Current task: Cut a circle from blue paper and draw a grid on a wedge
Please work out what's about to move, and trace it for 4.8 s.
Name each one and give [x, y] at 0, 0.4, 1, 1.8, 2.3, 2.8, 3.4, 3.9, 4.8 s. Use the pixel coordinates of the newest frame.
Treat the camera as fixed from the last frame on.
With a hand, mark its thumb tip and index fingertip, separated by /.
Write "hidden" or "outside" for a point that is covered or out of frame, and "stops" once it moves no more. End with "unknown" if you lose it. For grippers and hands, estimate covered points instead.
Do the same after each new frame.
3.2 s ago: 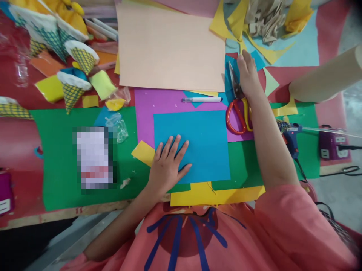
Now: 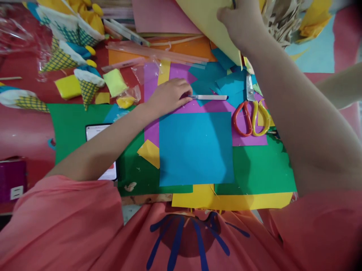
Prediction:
blue paper sheet: [196, 148] [196, 148] [191, 179] [190, 138] [190, 138] [190, 138] [190, 138] [201, 138] [199, 141]
white marker with blue end: [210, 97] [196, 132] [204, 139] [193, 126] [194, 127] [198, 130] [196, 128] [217, 135] [214, 138]
clear marker cap: [193, 97] [173, 132] [183, 150] [177, 142] [178, 143] [180, 144] [179, 143] [194, 147] hidden
red and yellow scissors: [251, 104] [251, 104] [251, 104] [251, 104] [262, 96] [304, 38] [242, 76] stops
stack of peach and yellow paper: [218, 23] [210, 31] [196, 46] stops
left hand: [191, 101]/[191, 99] [173, 132]/[170, 132] [182, 153]/[180, 153] [178, 143]/[171, 144] [179, 143]/[173, 145] [181, 144]/[176, 146] [180, 144]/[174, 145] [194, 147]/[189, 147] [198, 147]/[199, 143]

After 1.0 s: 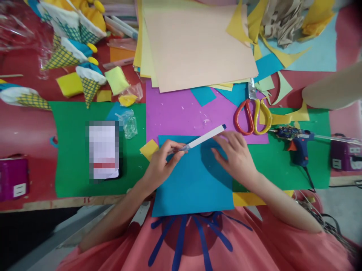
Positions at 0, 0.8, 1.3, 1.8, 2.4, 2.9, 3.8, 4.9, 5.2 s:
blue paper sheet: [193, 177] [192, 136] [192, 136] [192, 136] [192, 136] [203, 136] [201, 139] stops
white marker with blue end: [206, 137] [195, 124] [197, 125] [200, 128] [197, 126] [219, 133] [216, 135] [212, 138] [215, 142]
clear marker cap: [186, 148] [179, 140] [180, 141] [182, 142] [181, 141] [196, 145] hidden hidden hidden
red and yellow scissors: [253, 103] [253, 103] [265, 94] [309, 35] [245, 74] stops
left hand: [185, 151]/[182, 151] [181, 141]/[173, 142] [181, 141]/[175, 143] [183, 142]/[178, 144] [182, 142]/[176, 143] [197, 145]/[191, 145] [200, 145]/[201, 141] [198, 145]/[201, 136] [199, 150]/[204, 140]
right hand: [212, 151]/[203, 136] [231, 123]/[227, 112] [267, 97]/[270, 107] [278, 61]/[260, 81] [229, 117]/[226, 110] [218, 153]/[218, 136] [201, 141]/[202, 136] [207, 140]/[203, 137] [209, 146]/[205, 143]

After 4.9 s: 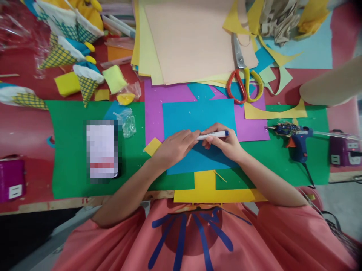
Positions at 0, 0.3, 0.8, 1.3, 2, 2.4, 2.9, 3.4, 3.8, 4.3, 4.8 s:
blue paper sheet: [200, 137] [200, 137] [200, 137] [200, 137] [203, 147] stops
white marker with blue end: [212, 135] [214, 139] [227, 128] [222, 129] [234, 133] [241, 114] [236, 116] [241, 109] [219, 104] [215, 106] [216, 106]
left hand: [197, 143]/[200, 134] [199, 148]/[204, 138] [162, 116]/[170, 111] [157, 111]/[163, 98] [188, 136]/[190, 122] [189, 137]/[194, 125] [200, 143]/[206, 127] [204, 155]/[209, 140] stops
right hand: [206, 137]/[202, 135] [208, 143]/[204, 140] [228, 125]/[217, 120] [213, 129]/[208, 123] [221, 131]/[220, 128] [237, 106]/[225, 92] [234, 107]/[219, 98] [240, 96]/[219, 106] [200, 102]/[207, 108] [199, 105]/[207, 111] [202, 106]/[210, 110]

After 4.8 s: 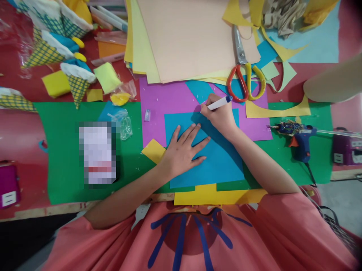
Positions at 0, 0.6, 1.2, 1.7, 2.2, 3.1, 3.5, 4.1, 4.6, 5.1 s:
blue paper sheet: [204, 147] [194, 139] [185, 135] [183, 134] [183, 134] [186, 140] [200, 144] [188, 140] stops
white marker with blue end: [217, 105] [247, 97] [246, 118] [246, 123] [245, 125] [236, 154] [227, 133] [248, 121] [246, 122] [245, 123]
left hand: [205, 155]/[209, 138] [193, 145]/[198, 126] [207, 148]/[213, 136] [206, 147]/[213, 134] [206, 147]/[213, 134] [196, 139]/[203, 129] [199, 141]/[202, 130] [196, 144]/[204, 133] [184, 131]/[200, 128] [187, 132]/[200, 128]
right hand: [202, 105]/[210, 109] [227, 88]/[222, 100] [231, 108]/[230, 116] [227, 115]/[234, 125] [227, 119]/[234, 127] [218, 156]/[215, 145] [214, 138]/[208, 126] [234, 113]/[234, 122] [229, 115]/[235, 123] [228, 116]/[234, 125]

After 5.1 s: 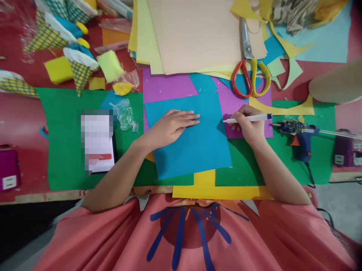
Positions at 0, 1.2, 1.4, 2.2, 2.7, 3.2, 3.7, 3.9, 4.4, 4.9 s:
blue paper sheet: [188, 135] [193, 135] [193, 136] [185, 133] [185, 133] [183, 129] stops
white marker with blue end: [247, 119] [244, 126] [242, 123] [246, 123] [246, 123] [251, 123] [240, 118] [238, 119] [241, 122] [239, 132]
left hand: [188, 125]/[202, 122] [188, 121]/[187, 114] [192, 126]/[192, 117] [200, 142]/[209, 127] unknown
right hand: [230, 111]/[237, 121] [229, 117]/[224, 116] [226, 116]/[221, 115] [232, 114]/[230, 123] [232, 116]/[231, 125] [240, 112]/[237, 121] [225, 111]/[225, 116] [224, 113]/[224, 117] [226, 116]/[228, 124] [223, 127]/[227, 136]

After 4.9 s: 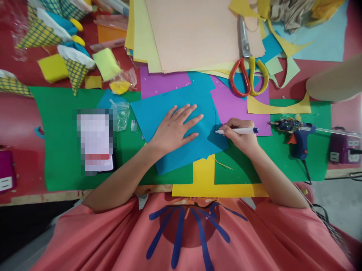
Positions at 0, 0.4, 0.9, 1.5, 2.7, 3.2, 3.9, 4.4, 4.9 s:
blue paper sheet: [179, 127] [179, 127] [179, 127] [179, 127] [192, 143] stops
white marker with blue end: [238, 131] [229, 154] [222, 162] [234, 143] [241, 110] [212, 98] [228, 106] [241, 121] [246, 131]
left hand: [198, 132]/[202, 116] [198, 131]/[202, 113] [198, 131]/[202, 113] [199, 132]/[202, 113] [203, 155]/[214, 140] unknown
right hand: [222, 126]/[226, 135] [213, 150]/[211, 152] [207, 158]/[207, 162] [218, 137]/[218, 142] [218, 101]/[220, 109] [194, 99]/[201, 104] [212, 108]/[217, 113] [224, 121]/[232, 127] [227, 131]/[238, 138]

